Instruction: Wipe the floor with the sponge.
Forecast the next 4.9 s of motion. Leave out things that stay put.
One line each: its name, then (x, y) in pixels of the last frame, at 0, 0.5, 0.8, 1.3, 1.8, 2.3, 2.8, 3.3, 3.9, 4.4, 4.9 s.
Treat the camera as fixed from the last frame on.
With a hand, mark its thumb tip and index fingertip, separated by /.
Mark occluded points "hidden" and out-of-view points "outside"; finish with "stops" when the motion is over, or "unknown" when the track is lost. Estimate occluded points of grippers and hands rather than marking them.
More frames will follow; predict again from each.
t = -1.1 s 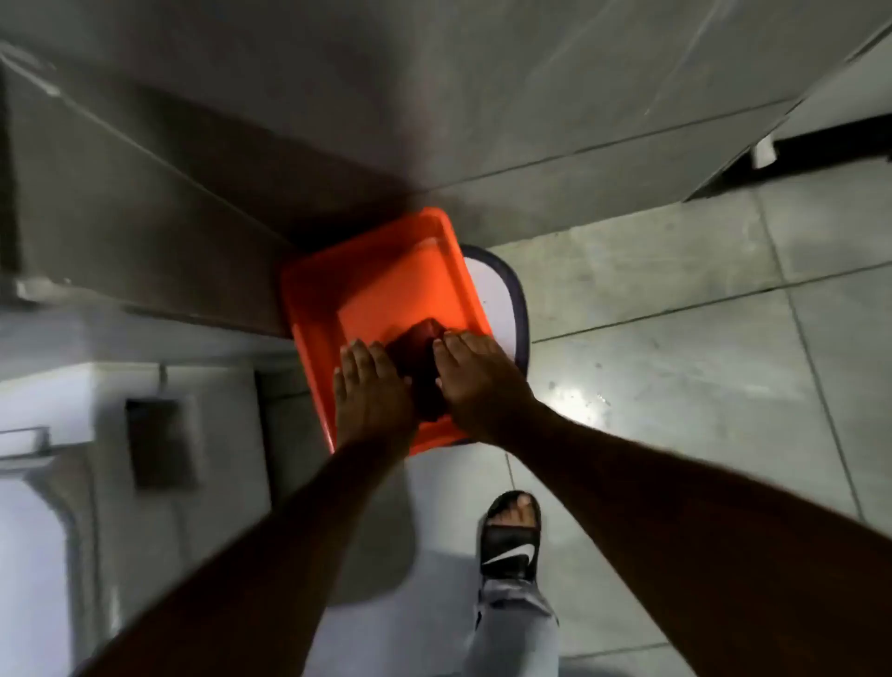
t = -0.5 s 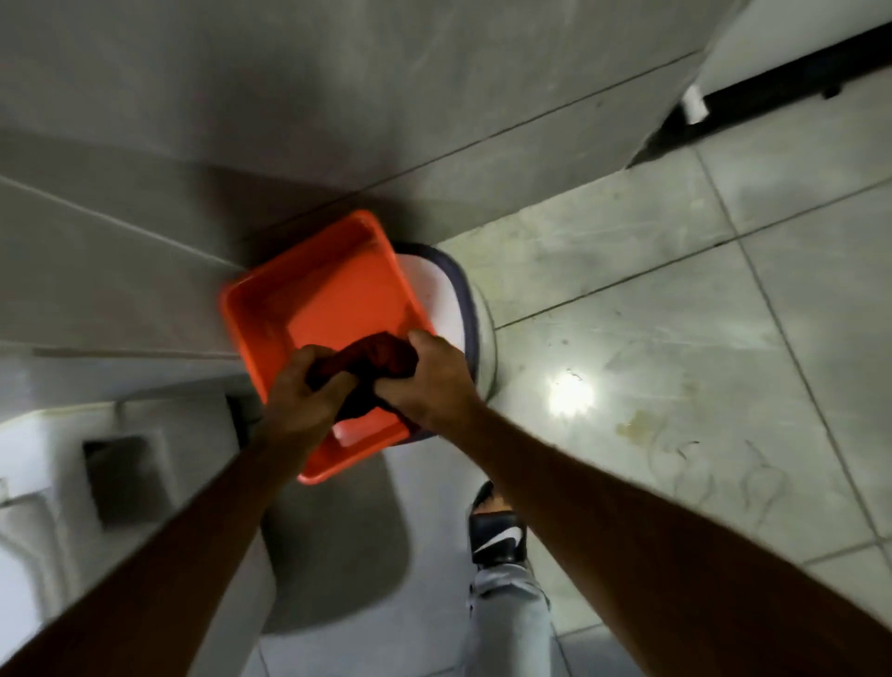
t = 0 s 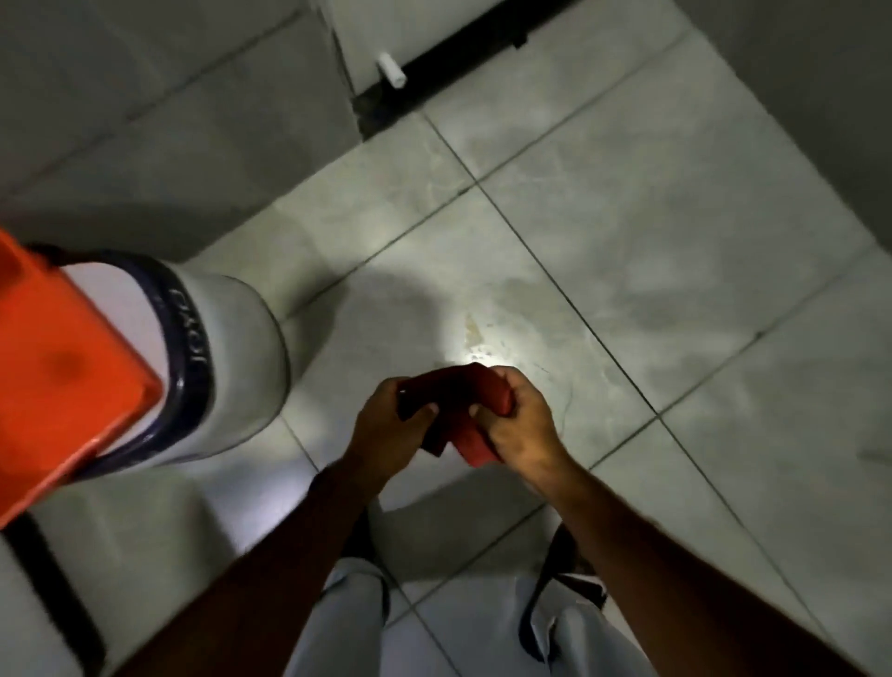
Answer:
dark red sponge: (457, 405) (553, 424) (526, 456) (542, 453) (457, 370) (457, 318) (526, 306) (517, 322) (418, 339) (506, 440) (464, 457)
left hand: (440, 403)/(427, 382) (421, 458)/(399, 396) (410, 454)/(385, 384) (413, 449)/(385, 380) (413, 448)/(378, 370) (412, 451)/(381, 373) (413, 448)/(382, 373) (413, 451)/(381, 373) (412, 446)/(380, 371) (412, 447)/(379, 371) (414, 454)/(383, 374)
right hand: (475, 413)/(476, 380) (556, 428)/(589, 396) (504, 481)/(515, 442) (517, 480)/(529, 441) (439, 405)/(437, 370) (432, 337)/(437, 306) (494, 316)/(512, 285) (497, 345)/(503, 308) (401, 364)/(397, 330) (504, 462)/(487, 440) (470, 484)/(451, 460)

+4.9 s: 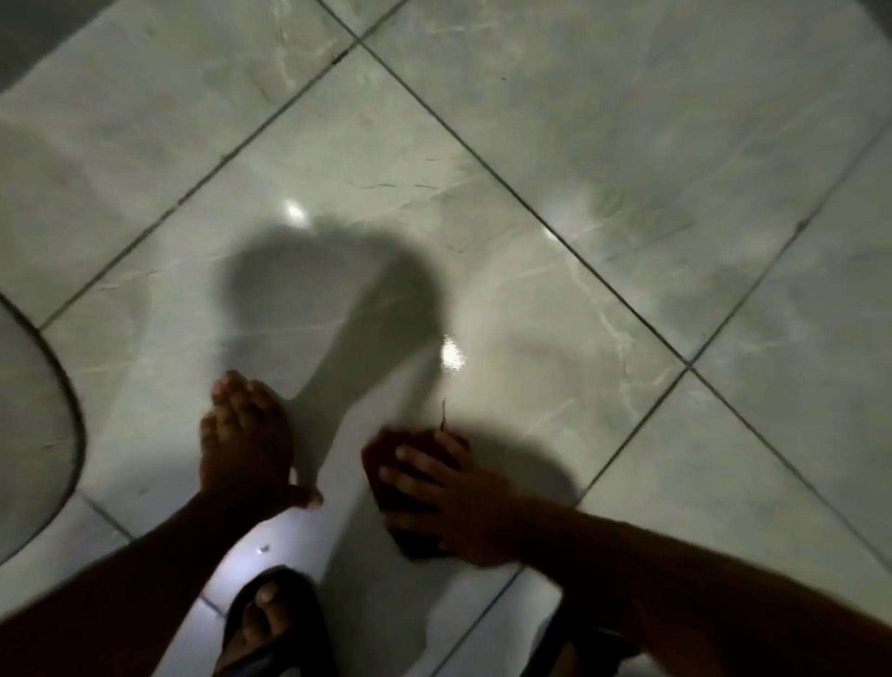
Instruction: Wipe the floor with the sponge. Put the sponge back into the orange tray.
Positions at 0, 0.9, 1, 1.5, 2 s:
dark red sponge: (417, 489) (553, 354) (495, 412) outside hidden
left hand: (330, 505)/(254, 383) (324, 501)/(242, 381) (325, 495)/(248, 391) outside unknown
right hand: (433, 530)/(396, 499) (527, 373)/(545, 334) (467, 440)/(475, 396) outside unknown

